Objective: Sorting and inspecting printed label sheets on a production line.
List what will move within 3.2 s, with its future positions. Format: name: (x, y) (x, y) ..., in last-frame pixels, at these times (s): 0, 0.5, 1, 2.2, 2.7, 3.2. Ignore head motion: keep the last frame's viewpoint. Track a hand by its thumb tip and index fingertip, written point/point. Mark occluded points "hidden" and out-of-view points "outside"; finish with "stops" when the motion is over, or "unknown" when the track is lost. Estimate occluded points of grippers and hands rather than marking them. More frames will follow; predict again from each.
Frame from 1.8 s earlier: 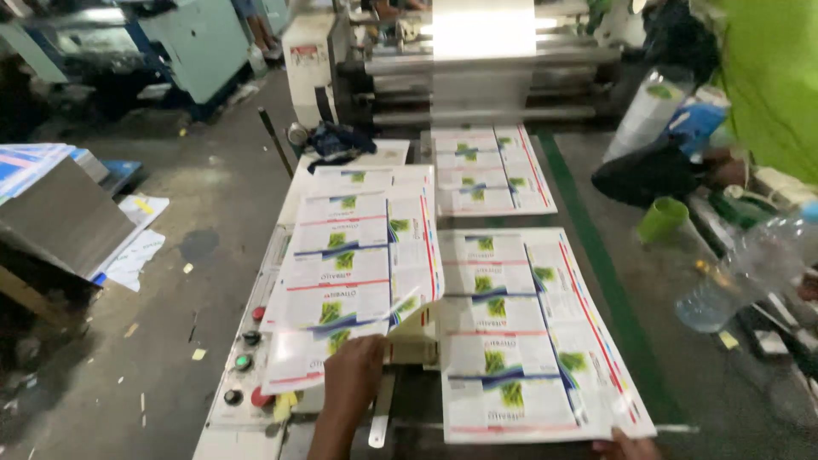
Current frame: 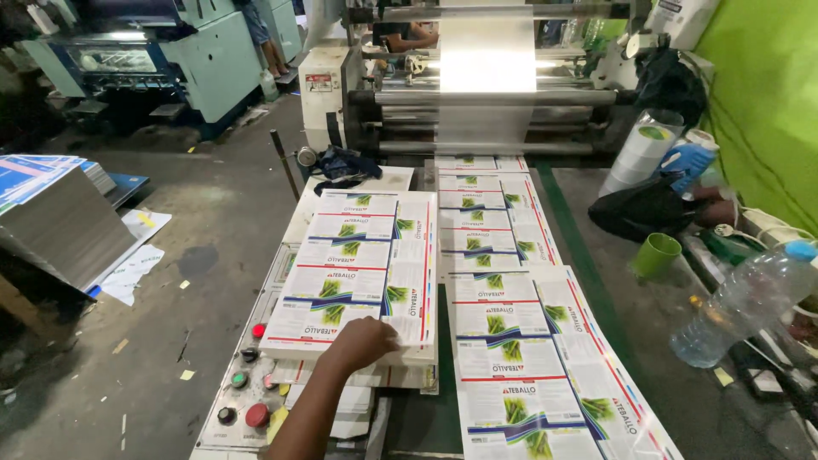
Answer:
printed label sheet: hidden (541, 364) (516, 316) (489, 205) stops
printed label sheet: (358, 268) (363, 268) (377, 301) (465, 350) (511, 354) (544, 357)
left hand: (397, 348)/(388, 342) (382, 345)/(382, 340) (395, 382)/(395, 376) (395, 360)/(379, 317) (338, 312)/(330, 291) (382, 359)/(377, 349)

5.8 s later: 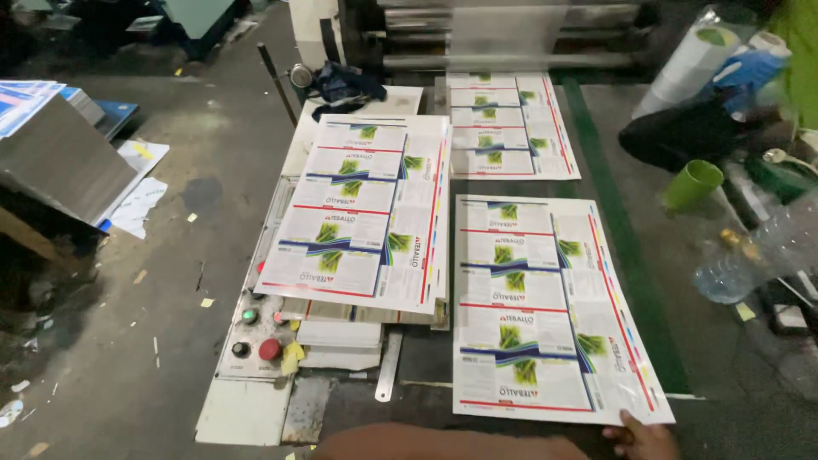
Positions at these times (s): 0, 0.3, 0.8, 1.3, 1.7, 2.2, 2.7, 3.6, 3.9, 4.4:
printed label sheet: (547, 307) (536, 256) (548, 177) stops
printed label sheet: (358, 211) (358, 211) (355, 207) (432, 262) (471, 272) (547, 304) (534, 273) (544, 189) stops
printed label sheet: hidden hidden hidden (337, 205) (337, 205) (337, 205) (373, 203) (422, 289) (469, 293) (545, 301)
right hand: (621, 411)/(626, 396) (594, 346)/(591, 341) (602, 343)/(604, 342) (520, 341)/(514, 330) (579, 357)/(573, 348) (647, 408)/(641, 398) (611, 374)/(605, 368) (498, 358)/(488, 356) (552, 364)/(542, 367) (624, 392)/(621, 387)

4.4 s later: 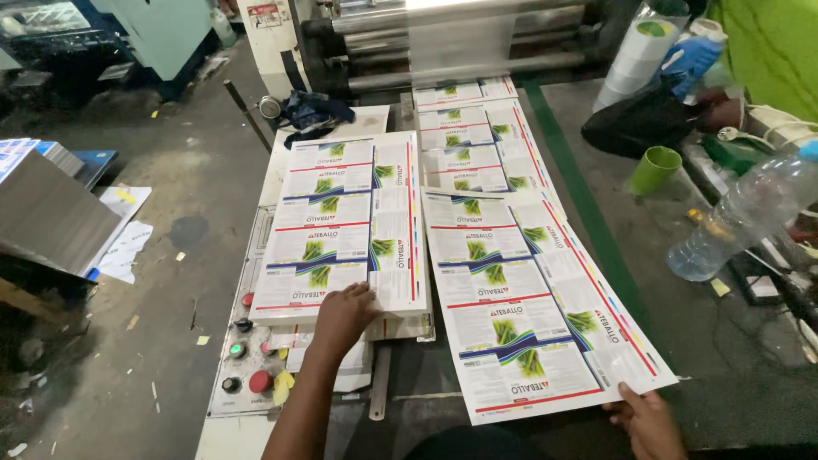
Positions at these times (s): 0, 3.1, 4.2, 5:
printed label sheet: (530, 300) (464, 125) stops
printed label sheet: (340, 224) (535, 309) (477, 149) (477, 149)
printed label sheet: hidden (339, 233) (402, 291) (527, 297)
left hand: (380, 312)/(370, 302) (366, 294)/(365, 290) (475, 389)/(470, 382) (390, 314)/(376, 290)
right hand: (621, 385)/(617, 380) (628, 415)/(626, 406) (506, 379)/(498, 367) (609, 381)/(613, 366)

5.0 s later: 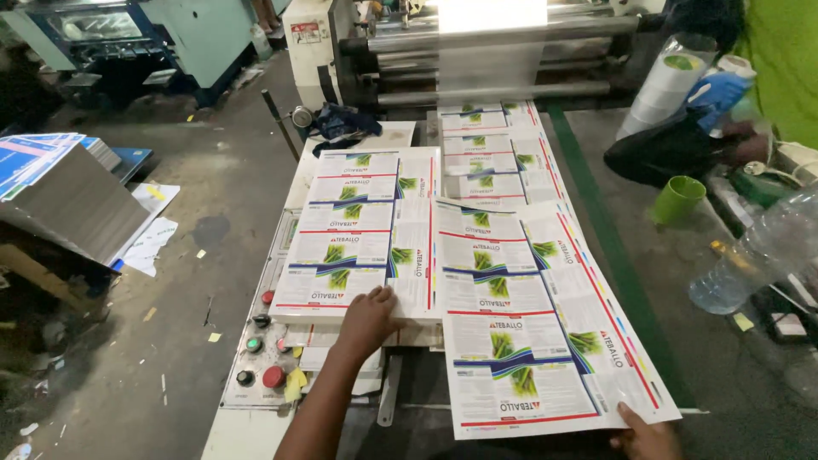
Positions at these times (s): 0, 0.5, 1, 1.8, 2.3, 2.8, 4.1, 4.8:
printed label sheet: (539, 313) (546, 326) (530, 288) (473, 123) stops
printed label sheet: (360, 230) (365, 228) (365, 229) (437, 306) (519, 305) (557, 319) (471, 161) (471, 161)
printed label sheet: hidden hidden hidden (355, 222) (355, 222) (380, 227) (414, 306) (545, 300)
left hand: (402, 322)/(390, 297) (384, 298)/(382, 301) (392, 315)/(382, 317) (508, 420)/(499, 400) (399, 325)/(388, 298) (375, 281)/(374, 281) (494, 399)/(488, 393) (421, 316)/(408, 284)
right hand: (621, 404)/(625, 389) (631, 438)/(647, 418) (597, 371)/(596, 369) (514, 393)/(500, 389) (612, 393)/(607, 391) (645, 427)/(642, 419) (527, 395)/(521, 386) (643, 388)/(638, 365)

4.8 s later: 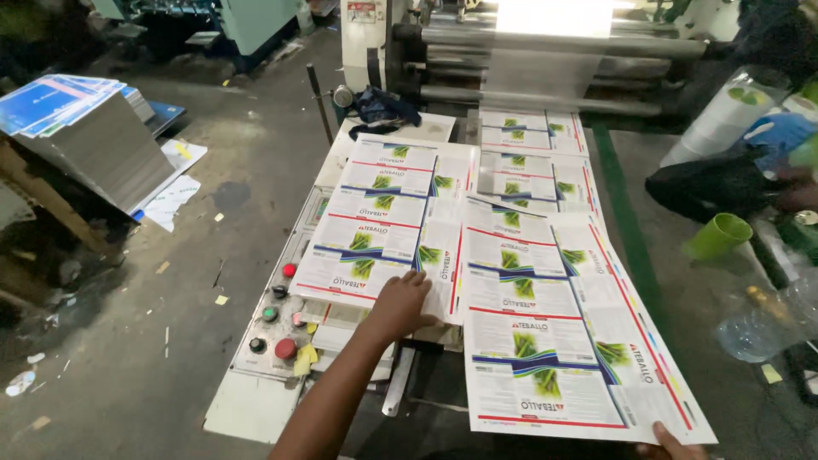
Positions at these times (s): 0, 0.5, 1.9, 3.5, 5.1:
printed label sheet: (565, 319) (573, 345) (562, 273) (562, 273) hidden
printed label sheet: (387, 226) (409, 214) (447, 307) (573, 358) (531, 130)
printed label sheet: hidden hidden (385, 187) (406, 220) (580, 125)
left hand: (437, 316)/(428, 282) (417, 311)/(411, 300) (518, 423)/(508, 411) (395, 287)/(387, 289) unknown
right hand: (649, 423)/(646, 399) (658, 445)/(664, 426) (532, 422)/(528, 403) outside unknown

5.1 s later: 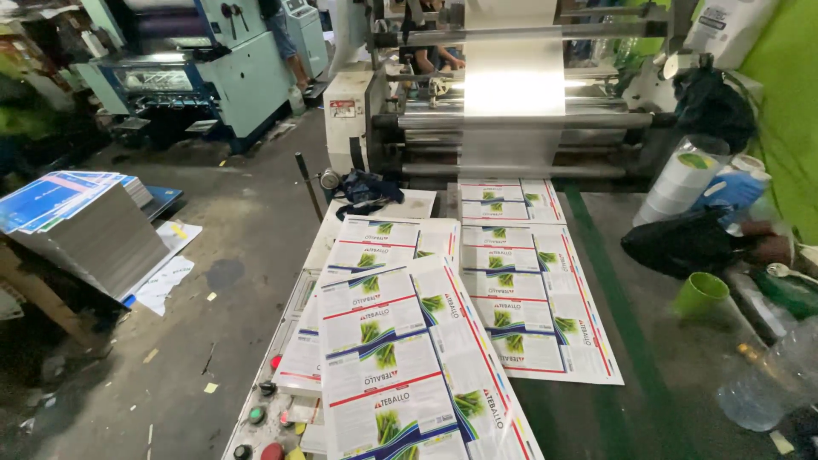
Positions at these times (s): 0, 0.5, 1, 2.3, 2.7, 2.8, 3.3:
printed label sheet: hidden hidden (569, 396) (572, 301) stops
printed label sheet: (373, 256) (373, 256) (373, 256) (428, 351) (468, 396) (512, 406) (573, 421)
printed label sheet: hidden hidden hidden (367, 293) (367, 293) (367, 293) (396, 315)

